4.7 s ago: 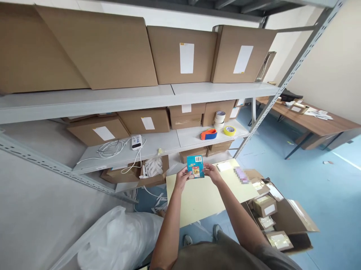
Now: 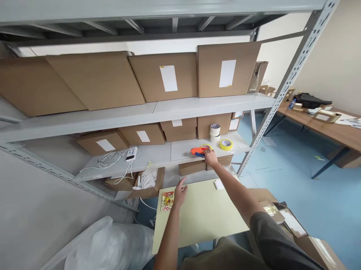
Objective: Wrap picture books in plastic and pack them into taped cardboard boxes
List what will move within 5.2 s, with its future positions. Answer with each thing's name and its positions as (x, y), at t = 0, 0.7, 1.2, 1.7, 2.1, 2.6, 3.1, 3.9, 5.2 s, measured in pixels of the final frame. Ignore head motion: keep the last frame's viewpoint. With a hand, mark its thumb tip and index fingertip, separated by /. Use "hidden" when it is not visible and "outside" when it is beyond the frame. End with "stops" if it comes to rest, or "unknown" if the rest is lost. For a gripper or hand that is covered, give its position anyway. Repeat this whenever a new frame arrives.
orange and blue tape dispenser: (200, 151) (226, 202) (235, 210) (240, 213) stops
translucent white wrapping sheet: hidden hidden hidden hidden hidden (84, 267) (79, 269) outside outside
left hand: (188, 185)/(186, 178) (190, 204)/(191, 197) (205, 209)/(203, 202) (178, 223)/(175, 216) (148, 258)/(143, 251) outside/(101, 264) outside/(90, 266) outside outside
right hand: (205, 156)/(203, 152) (232, 209)/(228, 204) (239, 218)/(237, 210) (205, 198)/(202, 192) (173, 219)/(168, 212) (123, 244)/(119, 236) (98, 262)/(96, 254) outside outside/(55, 264)

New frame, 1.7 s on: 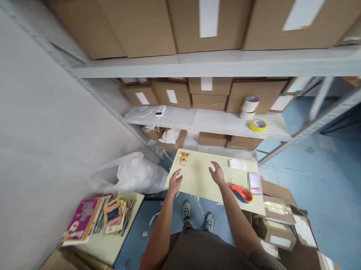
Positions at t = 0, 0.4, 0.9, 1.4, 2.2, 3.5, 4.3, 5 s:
translucent white wrapping sheet: hidden hidden (122, 173) (121, 173) (97, 185) (107, 172) (168, 159) (201, 172)
left hand: (182, 175)/(181, 169) (156, 186)/(154, 181) (132, 180)/(130, 176) (124, 178)/(126, 174) (76, 188)/(80, 188) (103, 175)/(105, 175) (155, 162)/(157, 161) (188, 169)/(186, 166)
right hand: (210, 167)/(210, 162) (179, 171)/(177, 165) (143, 171)/(141, 166) (129, 175)/(129, 170) (111, 179)/(110, 176) (98, 165)/(107, 164) (174, 151)/(175, 153) (219, 175)/(220, 178)

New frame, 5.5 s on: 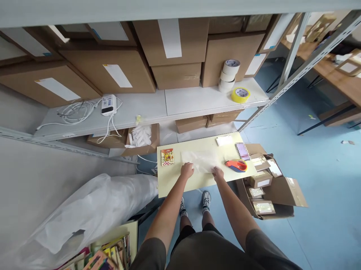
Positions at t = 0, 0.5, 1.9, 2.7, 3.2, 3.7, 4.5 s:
small picture book: (168, 157) (168, 157) (170, 160) (189, 165) (187, 166) (195, 165) (187, 165)
translucent white wrapping sheet: (200, 161) (200, 163) (203, 163) (203, 163) (198, 162) (200, 163) (191, 165)
left hand: (196, 169)/(195, 165) (191, 180)/(191, 170) (166, 166)/(165, 164) (184, 172)/(183, 171) (185, 170)/(185, 169) (198, 174)/(200, 168) (185, 172)/(185, 170)
right hand: (214, 165)/(215, 167) (204, 169)/(205, 162) (172, 162)/(176, 158) (190, 171)/(189, 165) (185, 166)/(184, 166) (200, 163)/(200, 164) (192, 164)/(190, 165)

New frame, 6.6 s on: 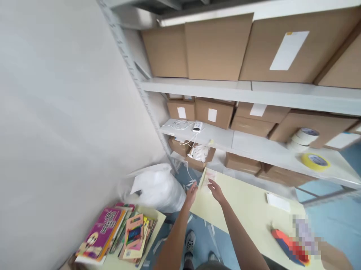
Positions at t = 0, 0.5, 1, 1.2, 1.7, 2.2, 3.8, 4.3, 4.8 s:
small cardboard box with white labels: hidden outside outside outside outside outside (231, 192) (228, 197) (234, 197)
left hand: (197, 187)/(196, 182) (145, 242)/(144, 232) outside outside outside outside (211, 190)/(211, 185) (214, 196)/(214, 192) (219, 197)/(217, 193)
right hand: (207, 184)/(207, 179) (161, 224)/(160, 210) outside outside outside outside (257, 209)/(258, 202) (243, 211)/(245, 206) (248, 214)/(248, 209)

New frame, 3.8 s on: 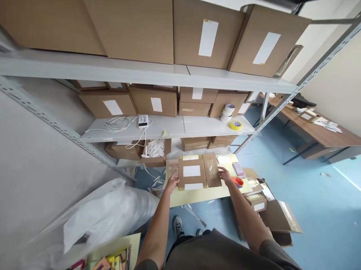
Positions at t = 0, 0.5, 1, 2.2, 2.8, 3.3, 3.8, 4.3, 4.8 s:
small cardboard box with white labels: (198, 172) (196, 177) (201, 174) (206, 169) (207, 168) (206, 168) (205, 167) (204, 167) (203, 171)
left hand: (182, 179)/(180, 175) (185, 183)/(184, 180) (190, 181)/(187, 179) (197, 172)/(190, 163) (197, 172)/(194, 165) (198, 169)/(194, 164) (197, 170)/(195, 168) (197, 168)/(193, 163) (198, 168)/(194, 153)
right hand: (217, 173)/(216, 168) (209, 180)/(209, 175) (213, 180)/(212, 176) (215, 163)/(216, 164) (217, 169)/(215, 165) (214, 173)/(214, 165) (213, 173)/(212, 167) (213, 171)/(213, 171) (212, 171)/(215, 169)

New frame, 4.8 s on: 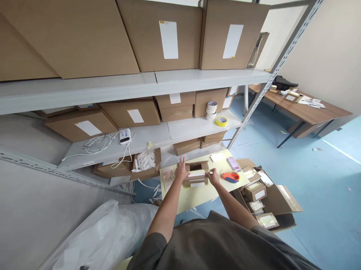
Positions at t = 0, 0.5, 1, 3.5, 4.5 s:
orange and blue tape dispenser: (230, 177) (230, 177) (230, 177) (208, 170) (208, 169)
small cardboard box with white labels: (197, 175) (198, 182) (198, 182) (203, 177) (205, 180)
left hand: (191, 172)/(185, 158) (189, 178)/(185, 173) (190, 178)/(187, 176) (194, 171)/(191, 172) (198, 165)/(196, 165)

